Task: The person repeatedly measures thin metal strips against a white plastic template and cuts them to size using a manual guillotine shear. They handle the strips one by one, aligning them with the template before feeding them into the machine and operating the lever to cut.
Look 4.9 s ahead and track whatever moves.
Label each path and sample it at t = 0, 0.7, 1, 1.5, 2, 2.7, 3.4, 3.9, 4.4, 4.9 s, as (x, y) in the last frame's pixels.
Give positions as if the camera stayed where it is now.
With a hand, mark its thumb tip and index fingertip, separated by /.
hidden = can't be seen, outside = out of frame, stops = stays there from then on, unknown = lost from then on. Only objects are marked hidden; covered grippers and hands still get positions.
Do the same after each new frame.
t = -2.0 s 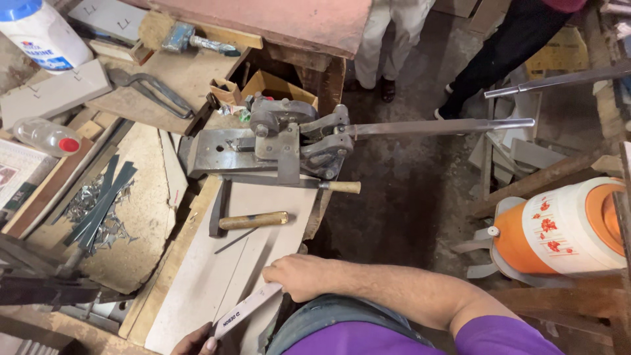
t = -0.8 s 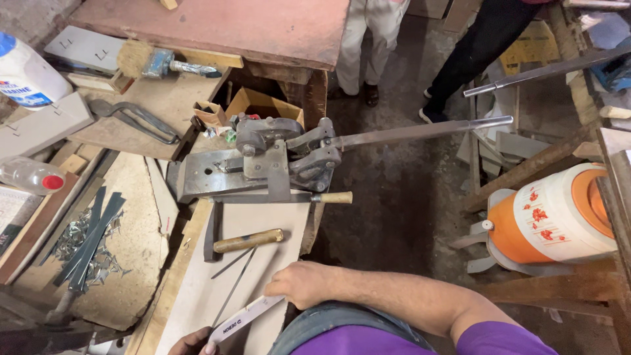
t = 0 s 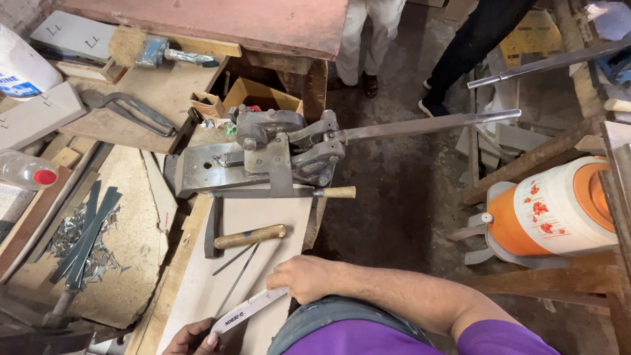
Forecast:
white plastic template: (250, 307) (251, 307) (252, 307) (252, 307) (255, 305) (260, 281) (253, 283) (264, 283) (278, 278) (254, 289)
bent dark steel strip: (236, 283) (235, 283) (235, 283) (237, 282) (240, 281) (241, 263) (231, 262) (240, 260) (198, 272) (196, 207)
left hand: (216, 330)/(214, 317) (215, 331)/(213, 320) (218, 331)/(215, 319) (217, 333)/(215, 321) (221, 331)/(218, 321) (223, 308)/(214, 287) (191, 304)/(203, 298) (206, 314)/(220, 306) (172, 316)/(182, 310) (217, 248)/(198, 249)
right hand: (292, 291)/(271, 291) (291, 292)/(272, 290) (292, 293)/(273, 291) (293, 291)/(274, 290) (294, 292)/(275, 289) (295, 282)/(265, 274) (282, 284)/(253, 274) (279, 273)/(264, 268) (289, 273)/(277, 265) (302, 232)/(292, 212)

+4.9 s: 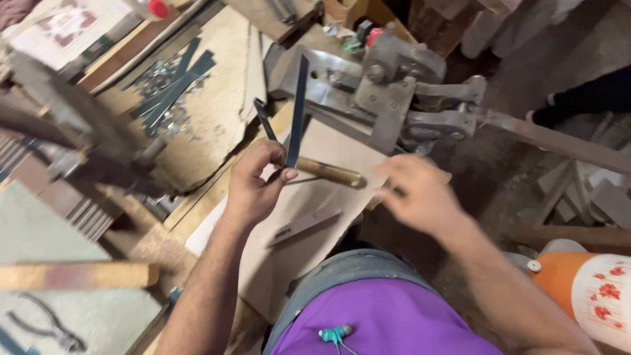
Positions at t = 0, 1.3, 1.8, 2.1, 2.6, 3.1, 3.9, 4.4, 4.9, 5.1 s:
bent dark steel strip: (297, 120) (329, 61) (330, 66) (328, 67) (329, 69) (343, 57) (335, 52) (329, 56) (333, 55) (334, 62)
long steel machine lever: (562, 144) (572, 192) (574, 189) (563, 185) (555, 177) (550, 167) (552, 152) (556, 146) (552, 142) (553, 139)
left hand: (297, 171)/(281, 163) (326, 74)/(324, 40) (323, 80)/(324, 43) (326, 81)/(322, 47) (323, 85)/(324, 50) (322, 93)/(322, 58) (319, 93)/(316, 57) (315, 94)/(314, 61) (316, 96)/(313, 58) (314, 102)/(311, 67)
right hand: (379, 195)/(380, 171) (575, 204)/(576, 206) (570, 197)/(572, 187) (564, 196)/(565, 188) (551, 187)/(555, 180) (545, 173)/(562, 166) (546, 163)/(548, 158) (542, 155)/(553, 156) (538, 146)/(551, 146) (538, 143)/(556, 144)

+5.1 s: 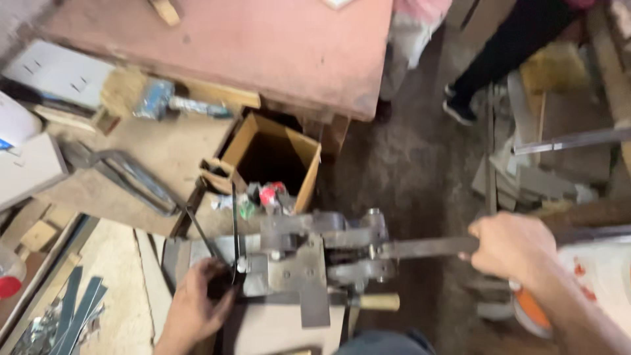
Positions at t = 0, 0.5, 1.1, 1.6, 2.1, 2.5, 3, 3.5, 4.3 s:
bent dark steel strip: (236, 235) (229, 274) outside outside outside outside outside outside outside
long steel machine lever: (471, 246) (503, 257) outside stops
left hand: (233, 288)/(212, 258) (235, 336)/(219, 321) outside outside outside outside outside outside outside
right hand: (461, 248)/(476, 238) (467, 263)/(480, 250) outside outside outside outside outside outside outside

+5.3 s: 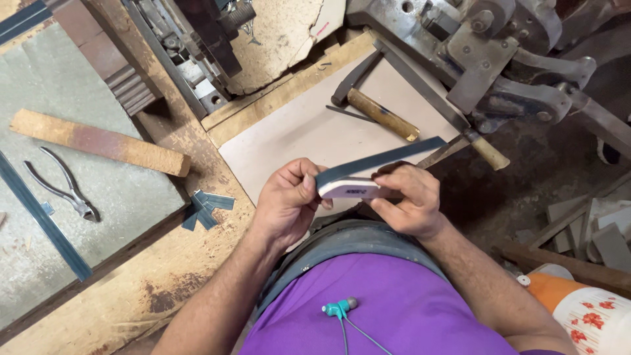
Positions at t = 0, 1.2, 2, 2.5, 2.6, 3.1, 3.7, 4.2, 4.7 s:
white plastic template: (357, 189) (349, 157) stops
bent dark steel strip: (373, 162) outside outside outside outside outside outside outside outside
long steel machine lever: (605, 124) (605, 124) outside outside outside (630, 157) (622, 161) (624, 161) outside
left hand: (311, 175)/(316, 179) (430, 57)/(429, 27) (427, 8)/outside (419, 16)/outside (417, 20)/outside (418, 22)/outside (420, 21)/outside (415, 24)/outside outside
right hand: (373, 195)/(379, 181) (574, 131)/(622, 98) (611, 165)/(628, 164) (630, 158)/outside (625, 172)/outside (607, 179)/(619, 177) (596, 178)/(616, 185) (591, 169)/(610, 178) (528, 127)/(547, 115)

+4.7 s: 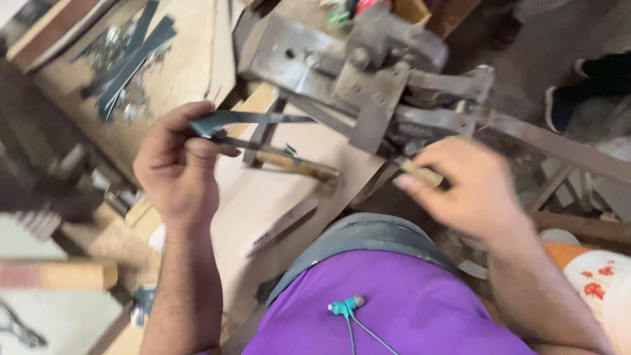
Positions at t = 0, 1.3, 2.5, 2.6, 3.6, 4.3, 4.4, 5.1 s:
white plastic template: (283, 225) (211, 255) (224, 244) (226, 242) (278, 197) (272, 208) stops
bent dark steel strip: (246, 118) (183, 287) (204, 240) (207, 239) (226, 225) (290, 139) (275, 102) (288, 59)
long steel machine lever: (562, 146) (562, 146) (562, 146) (562, 146) (562, 146) (562, 146) (562, 146) (543, 140)
left hand: (215, 143)/(204, 115) (137, 288)/(146, 281) (202, 264)/(203, 250) (205, 263)/(205, 251) (195, 226)/(205, 226) (300, 144)/(278, 111) (285, 116)/(264, 83) (283, 76)/(281, 57)
right hand: (404, 185)/(418, 167) (235, 294)/(226, 267) (240, 287)/(236, 270) (242, 288)/(241, 270) (286, 239)/(293, 219) (388, 172)/(395, 148) (458, 155)/(482, 124) (527, 153)/(553, 147)

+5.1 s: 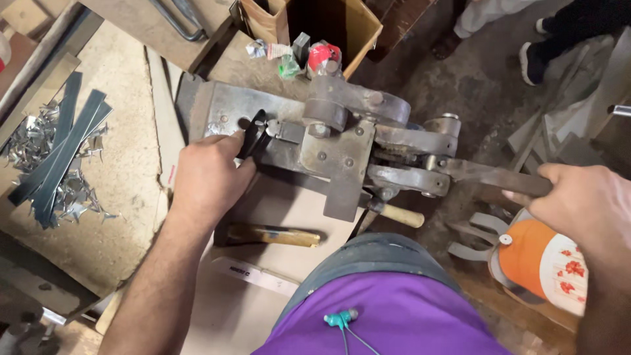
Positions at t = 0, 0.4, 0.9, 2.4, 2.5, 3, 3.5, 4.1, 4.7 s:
white plastic template: (256, 276) (256, 276) (256, 276) (256, 276) (256, 276) (270, 279) (252, 329) (263, 327) (270, 327)
bent dark steel strip: (251, 138) (251, 138) (248, 137) (215, 288) (215, 321) (216, 353) (234, 339) outside (251, 343)
long steel machine lever: (532, 185) (531, 187) (533, 187) (574, 240) (574, 240) hidden hidden hidden hidden
left hand: (248, 161)/(242, 139) (250, 163)/(240, 139) (254, 167)/(238, 144) (224, 281)/(156, 246) (212, 311)/(148, 284) outside outside outside outside
right hand: (516, 195)/(541, 185) (509, 196)/(534, 187) (509, 204)/(533, 195) (360, 307)/(362, 283) (336, 326)/(335, 301) (298, 324)/(293, 305) outside/(270, 348) (292, 352)/(273, 344) (292, 342)/(278, 344)

